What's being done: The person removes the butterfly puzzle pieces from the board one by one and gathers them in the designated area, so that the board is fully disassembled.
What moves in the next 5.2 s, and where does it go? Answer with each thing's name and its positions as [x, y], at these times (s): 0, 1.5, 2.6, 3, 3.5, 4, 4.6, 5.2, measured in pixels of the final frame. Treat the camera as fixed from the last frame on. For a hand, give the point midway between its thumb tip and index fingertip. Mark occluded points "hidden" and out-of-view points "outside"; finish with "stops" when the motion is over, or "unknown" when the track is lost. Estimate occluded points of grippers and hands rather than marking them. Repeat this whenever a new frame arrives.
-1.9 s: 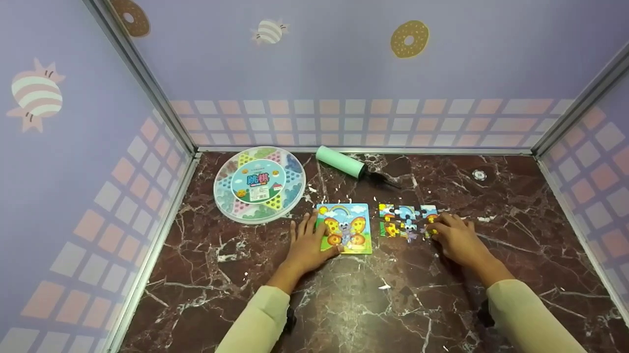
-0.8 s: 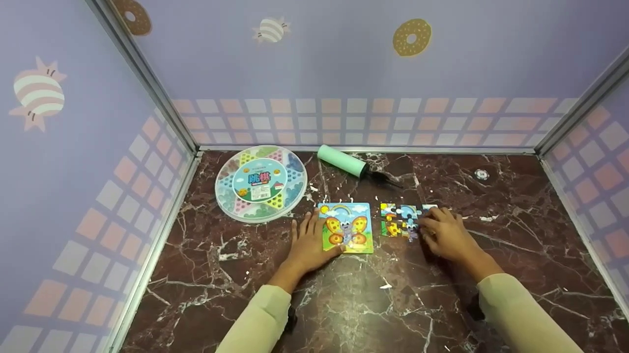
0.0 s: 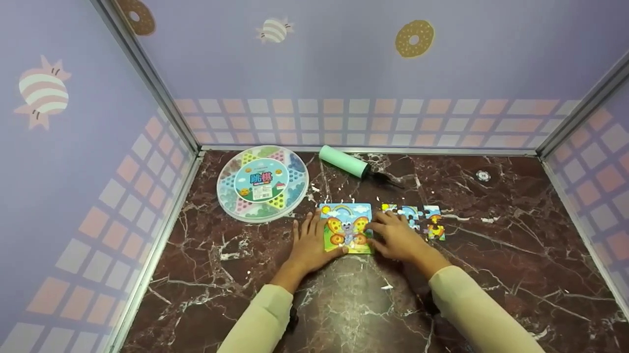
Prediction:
right hand: [362, 231] [328, 234] [327, 232] [327, 234] [323, 235] [323, 236] [325, 234] [335, 226]

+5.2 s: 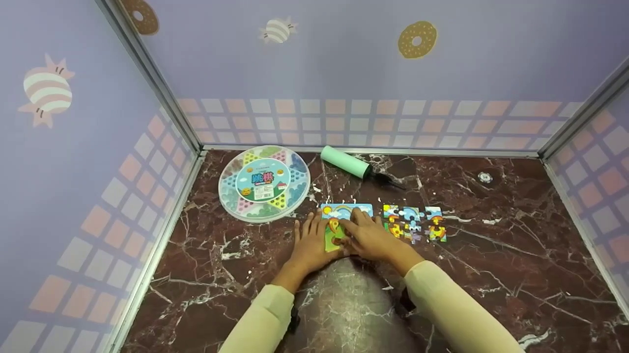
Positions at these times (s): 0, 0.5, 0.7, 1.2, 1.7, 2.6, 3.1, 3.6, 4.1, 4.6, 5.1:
green corner puzzle piece with orange left wing: [339, 234] [357, 235] [363, 237] [377, 246] [389, 250] stops
right hand: [336, 226] [351, 230] [356, 233] [371, 241] [384, 243] stops

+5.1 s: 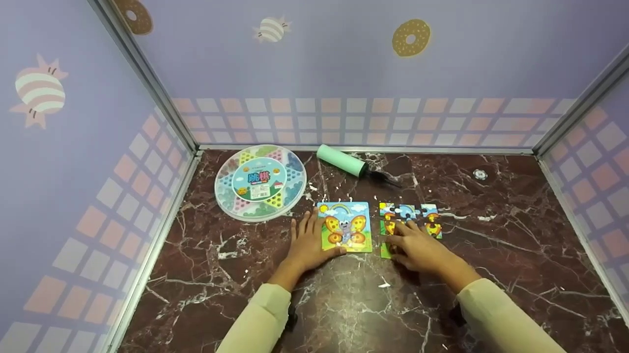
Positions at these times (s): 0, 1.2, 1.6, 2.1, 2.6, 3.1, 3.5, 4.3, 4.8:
right hand: [383, 244] [347, 240] [347, 239] [348, 237] [348, 235] [347, 236] [345, 236] [343, 234] [340, 231]

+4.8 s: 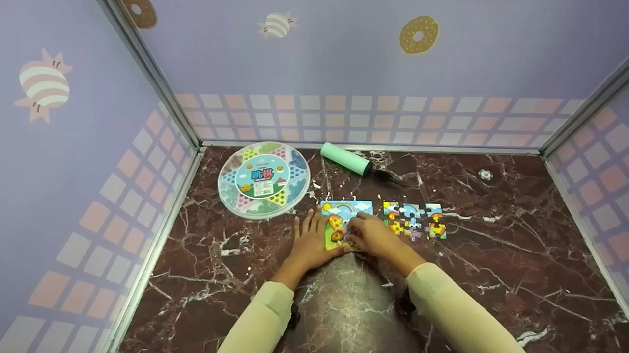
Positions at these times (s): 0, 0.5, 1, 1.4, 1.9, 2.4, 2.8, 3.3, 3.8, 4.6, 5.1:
edge puzzle piece with purple butterfly tail: [347, 240] [346, 239] [346, 239] [350, 239] [367, 238] [396, 243] [410, 249] [412, 250] [413, 250] [411, 250] hidden
right hand: [344, 230] [336, 234] [336, 236] [342, 235] [367, 234] [395, 241] [410, 247] [414, 250] [413, 251] [408, 250] [383, 235]

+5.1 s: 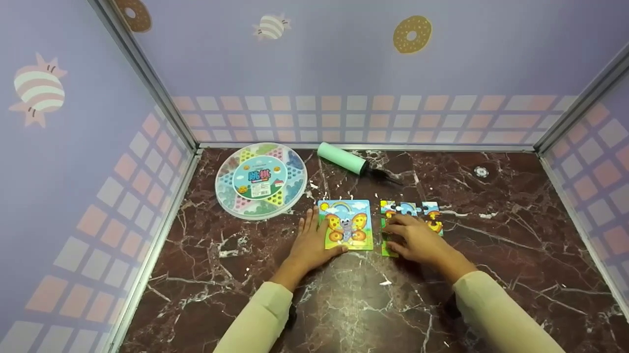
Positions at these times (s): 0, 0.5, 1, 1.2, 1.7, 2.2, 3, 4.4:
green corner puzzle piece with orange right wing: [365, 240] [365, 240] [361, 240] [360, 240] [361, 238] [359, 237] [360, 237] [395, 240]
right hand: [380, 233] [357, 233] [351, 235] [351, 234] [354, 234] [353, 232] [353, 231] [385, 233]

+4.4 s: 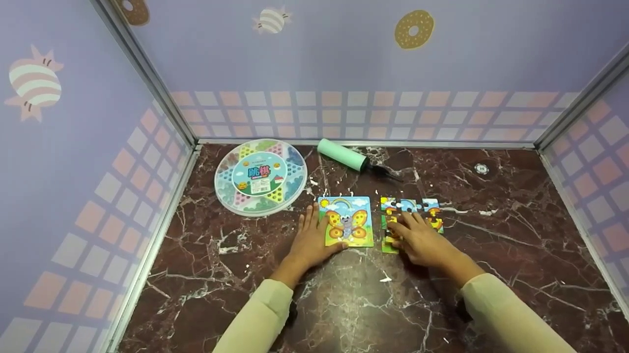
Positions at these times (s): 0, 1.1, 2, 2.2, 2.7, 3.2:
green corner puzzle piece with orange right wing: [395, 237] [430, 243] [434, 247] stops
right hand: [385, 230] [423, 239] [428, 243] stops

